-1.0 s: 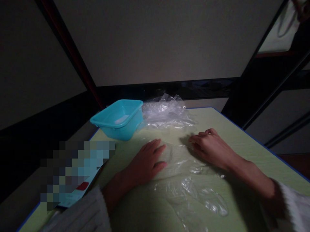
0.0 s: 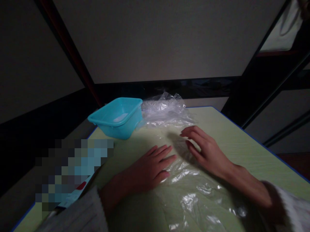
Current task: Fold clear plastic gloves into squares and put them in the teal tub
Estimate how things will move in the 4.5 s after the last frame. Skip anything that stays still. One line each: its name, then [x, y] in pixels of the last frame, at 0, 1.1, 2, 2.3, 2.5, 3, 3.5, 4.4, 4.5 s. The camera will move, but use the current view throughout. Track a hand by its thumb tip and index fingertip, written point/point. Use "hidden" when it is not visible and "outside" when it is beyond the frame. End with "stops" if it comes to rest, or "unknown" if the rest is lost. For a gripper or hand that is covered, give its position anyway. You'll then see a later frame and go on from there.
clear plastic glove: [182, 175] [179, 173] [175, 173] [174, 172] [174, 172] [173, 170] [175, 172] [172, 171] [172, 171]
left hand: [167, 175]/[177, 160] [165, 177]/[170, 150] [177, 150]/[171, 138] [159, 146]/[156, 135] [155, 145]/[153, 135] [150, 141]/[146, 131] [176, 158]/[175, 145] [168, 158]/[167, 144] [160, 153]/[159, 141]
right hand: [187, 142]/[178, 139] [186, 147]/[186, 131] [181, 152]/[176, 138] [181, 151]/[177, 138] [183, 150]/[178, 137] [191, 139]/[187, 129] [187, 176]/[184, 151] stops

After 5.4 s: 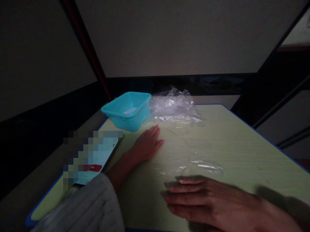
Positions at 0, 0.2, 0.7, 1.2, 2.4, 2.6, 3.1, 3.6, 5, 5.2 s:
clear plastic glove: [179, 161] [178, 160] [179, 159] [182, 160] [180, 163] [184, 163] [182, 158] [189, 168] [187, 164] [186, 164]
left hand: [162, 141]/[160, 130] [161, 139]/[159, 129] [169, 143]/[169, 129] [187, 167]/[186, 147] [172, 162]/[182, 156] [181, 182]/[188, 175] [198, 213]/[204, 183] [183, 168]/[188, 159] [188, 168]/[184, 146] [189, 172]/[184, 147]
right hand: outside/[166, 212] outside/[166, 213] [197, 231]/[167, 214] outside/[166, 214] [205, 163]/[188, 152] [201, 158]/[186, 148] [201, 153]/[190, 147] [213, 144]/[205, 144] [186, 180]/[179, 146] [187, 188]/[180, 147]

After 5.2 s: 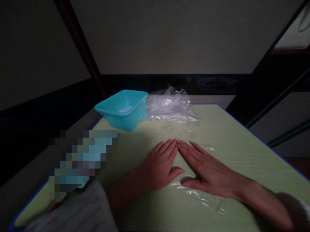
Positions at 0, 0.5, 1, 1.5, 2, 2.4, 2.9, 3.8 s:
clear plastic glove: [182, 164] [177, 166] [180, 167] [184, 166] [183, 166] [182, 167] [180, 169] [179, 169]
left hand: [185, 171]/[180, 147] [167, 176]/[163, 142] [174, 166]/[171, 141] [178, 171]/[175, 144] [176, 169]/[177, 148] [174, 163]/[176, 148] [157, 145]/[161, 130] [157, 147]/[166, 135]
right hand: [183, 187]/[176, 146] [184, 188]/[177, 147] [190, 159]/[180, 137] [178, 140]/[172, 132] [177, 143]/[172, 132] [179, 139]/[171, 133] [182, 137]/[175, 130] [190, 149]/[175, 146]

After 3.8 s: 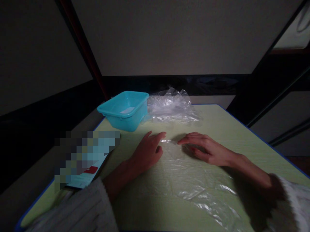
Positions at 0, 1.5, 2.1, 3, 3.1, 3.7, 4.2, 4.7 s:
clear plastic glove: [181, 169] [180, 171] [180, 171] [185, 173] [185, 173] [191, 169] [193, 169] [194, 167]
left hand: [159, 147]/[167, 136] [161, 147]/[168, 134] [167, 154]/[174, 140] [168, 151]/[175, 145] [168, 152]/[175, 146] [182, 168]/[190, 172] [181, 175]/[185, 179] [191, 215]/[203, 185]
right hand: [192, 149]/[177, 147] [189, 150]/[173, 147] [187, 148]/[175, 143] [236, 221]/[231, 220] [232, 212]/[233, 223] [221, 190]/[220, 197] [196, 151]/[195, 152] [195, 154]/[198, 158]

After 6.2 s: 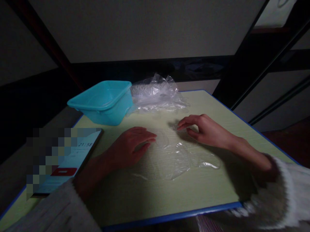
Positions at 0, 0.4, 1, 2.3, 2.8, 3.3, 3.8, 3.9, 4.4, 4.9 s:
clear plastic glove: [170, 155] [172, 153] [164, 147] [168, 164] [166, 162] [166, 162] [163, 161] [163, 161] [163, 157] [163, 144]
left hand: [149, 142]/[156, 140] [160, 164]/[170, 162] [185, 205]/[191, 168] [159, 150]/[159, 127] [154, 147]/[150, 125] [157, 141]/[153, 120] [159, 142]/[162, 137] [159, 143]/[162, 137] [160, 141]/[162, 140] [150, 143]/[157, 156]
right hand: [189, 131]/[177, 131] [183, 133]/[169, 132] [181, 138]/[162, 131] [184, 127]/[174, 122] [183, 127]/[175, 121] [177, 136]/[173, 138] [196, 204]/[197, 202] [195, 200]/[198, 202] [194, 183]/[196, 191] [183, 147]/[185, 146]

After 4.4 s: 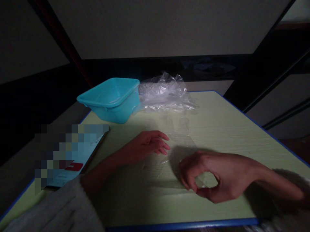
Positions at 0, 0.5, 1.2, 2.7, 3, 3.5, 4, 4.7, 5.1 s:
clear plastic glove: [170, 160] [172, 147] [170, 133] [172, 127] [171, 126] [171, 128] stops
left hand: [167, 143]/[169, 141] [159, 145]/[164, 158] [158, 130]/[154, 132] [158, 135]/[151, 114] [158, 136]/[149, 114] [154, 137]/[147, 117] [153, 139]/[146, 116] [152, 139]/[140, 113] [149, 135]/[140, 113]
right hand: [204, 192]/[206, 202] [193, 152]/[195, 150] [188, 140]/[184, 129] [185, 125]/[187, 117] [184, 127]/[185, 116] [188, 133]/[189, 120] [187, 134]/[187, 123] [191, 127]/[189, 118] [192, 125]/[185, 112]

